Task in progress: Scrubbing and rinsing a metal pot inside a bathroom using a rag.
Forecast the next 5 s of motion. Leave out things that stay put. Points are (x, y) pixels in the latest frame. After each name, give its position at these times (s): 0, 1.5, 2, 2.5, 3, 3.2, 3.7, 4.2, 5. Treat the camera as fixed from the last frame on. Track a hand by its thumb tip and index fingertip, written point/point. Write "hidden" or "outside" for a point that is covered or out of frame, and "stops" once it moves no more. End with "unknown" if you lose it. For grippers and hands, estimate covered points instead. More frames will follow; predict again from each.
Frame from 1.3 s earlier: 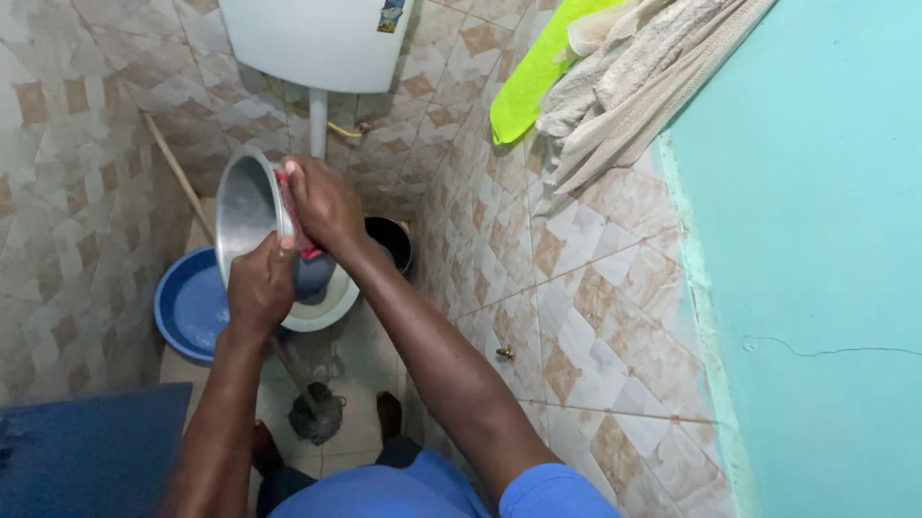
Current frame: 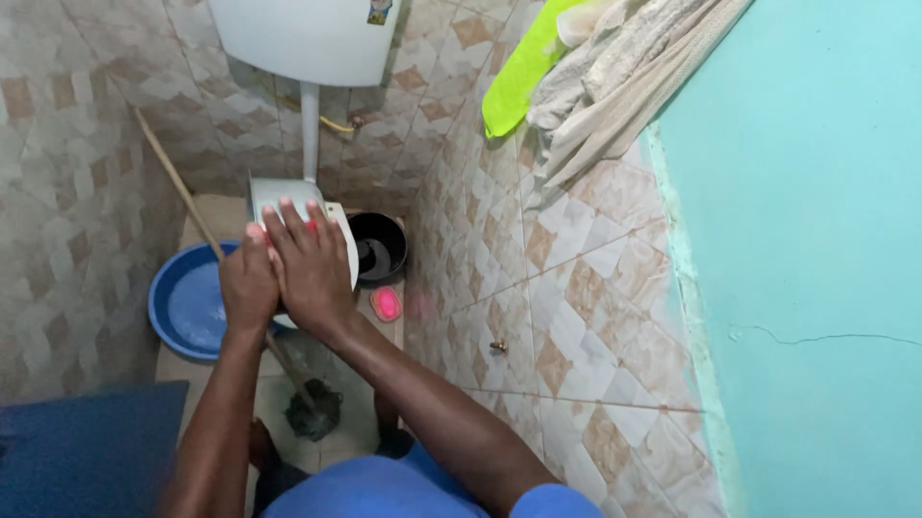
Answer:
silver metal pot: (287, 237) (283, 240) (276, 244) (282, 253) (280, 267) (282, 260) (274, 248) (281, 260) (263, 215)
red patterned rag: (290, 233) (295, 234) (293, 235) (291, 242) (293, 244) (296, 228) (290, 223) (293, 236) (283, 264)
left hand: (254, 230)/(278, 252) (267, 240)/(281, 255) (262, 236)/(274, 247) (277, 246)/(291, 254) (288, 260)/(294, 257) (291, 254)/(297, 259) (282, 252)/(290, 259) (269, 253)/(286, 265) (224, 219)/(248, 224)
right hand: (272, 254)/(273, 215) (283, 244)/(287, 206) (275, 244)/(276, 207) (287, 250)/(290, 218) (295, 243)/(296, 215) (295, 207)/(288, 200) (292, 202)/(289, 194) (280, 254)/(281, 220) (272, 276)/(267, 237)

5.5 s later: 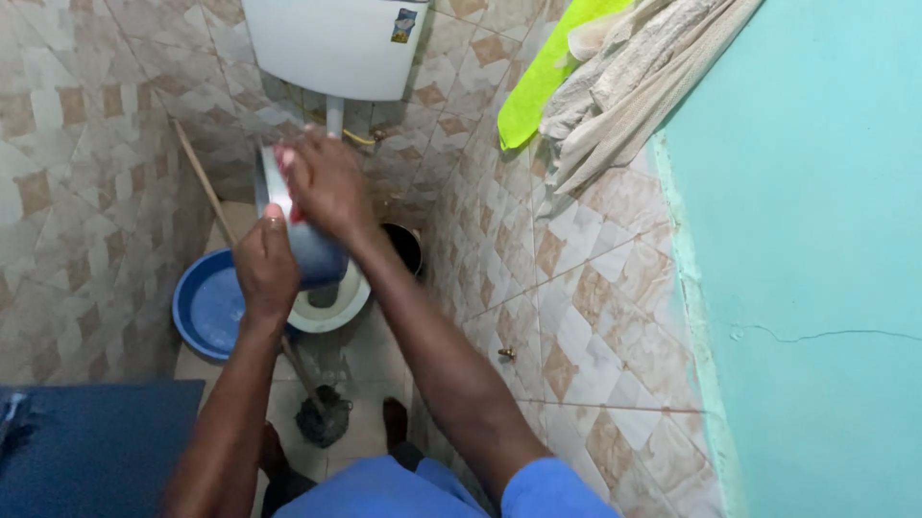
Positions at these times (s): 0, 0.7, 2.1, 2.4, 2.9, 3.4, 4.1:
silver metal pot: (301, 219) (306, 241) (322, 245) (323, 245) (326, 242) (316, 259) (324, 228)
red patterned rag: (291, 184) (320, 208) (306, 215) (331, 204) (352, 189) (328, 228) (318, 186)
left hand: (273, 211)/(288, 234) (317, 245)/(315, 263) (292, 241)/(298, 263) (314, 261)/(314, 277) (337, 271)/(332, 221) (316, 190)/(335, 211) (297, 204)/(309, 213)
right hand: (290, 154)/(289, 146) (318, 179)/(308, 176) (307, 181)/(312, 194) (333, 164)/(327, 152) (327, 160)/(306, 166) (311, 196)/(301, 179) (305, 207)/(304, 177)

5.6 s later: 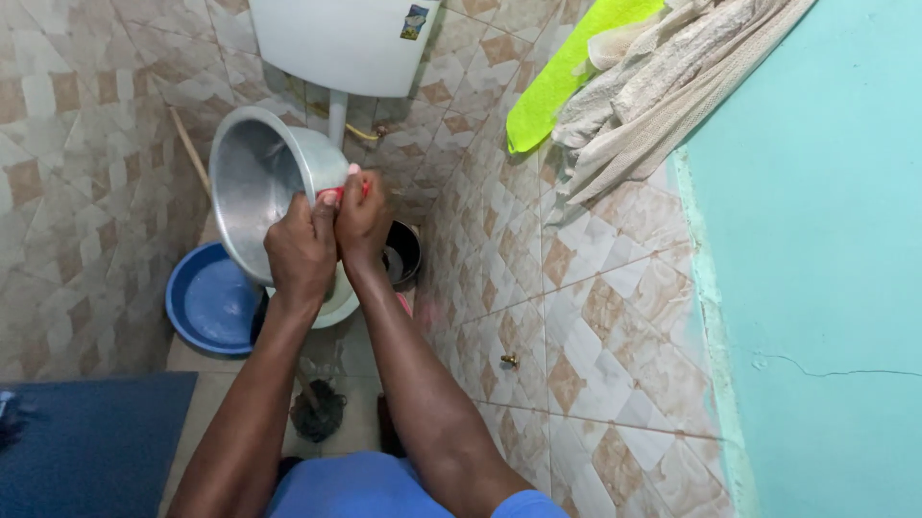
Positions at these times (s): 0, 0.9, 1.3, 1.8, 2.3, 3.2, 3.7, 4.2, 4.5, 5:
silver metal pot: (278, 196) (297, 217) (302, 227) (274, 191) (282, 193) (296, 213) (305, 231) (320, 244) (310, 230) (348, 252)
red patterned rag: (340, 193) (309, 202) (308, 212) (302, 202) (305, 222) (305, 186) (284, 195) (300, 221) (320, 194) (356, 199)
left hand: (330, 193)/(323, 211) (305, 206)/(311, 207) (302, 214)/(312, 217) (282, 193)/(293, 206) (265, 191)/(286, 198) (299, 209)/(309, 216) (280, 210)/(295, 215) (292, 223)/(302, 237) (298, 236)/(305, 254) (321, 267)/(320, 284)
right hand: (356, 168)/(351, 186) (319, 169)/(325, 159) (318, 188)/(316, 168) (314, 185)/(310, 159) (302, 216)/(304, 180) (307, 148)/(305, 150) (291, 191)/(292, 176) (301, 191)/(307, 176) (324, 158)/(322, 169) (341, 175)/(333, 183)

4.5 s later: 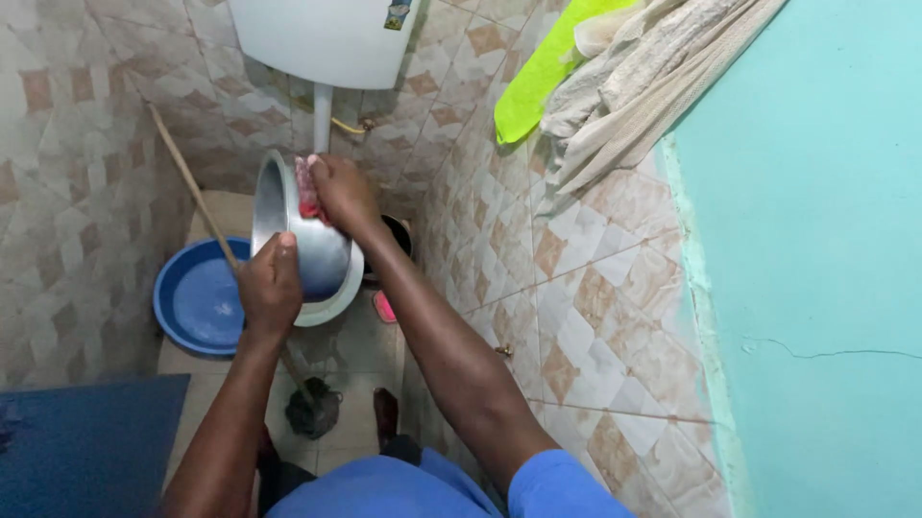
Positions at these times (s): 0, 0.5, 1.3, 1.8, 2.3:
silver metal pot: (300, 230) (338, 252) (311, 266) (311, 294) (308, 241)
red patterned rag: (310, 193) (346, 197) (339, 211) (329, 248) hidden
left hand: (287, 236)/(295, 254) (311, 267)/(311, 284) (299, 269)/(299, 243) (298, 225)/(327, 244) (292, 213)/(313, 232)
right hand: (313, 157)/(311, 168) (331, 173)/(323, 181) (325, 180)/(315, 188) (312, 209)/(302, 211) (301, 253)/(303, 218)

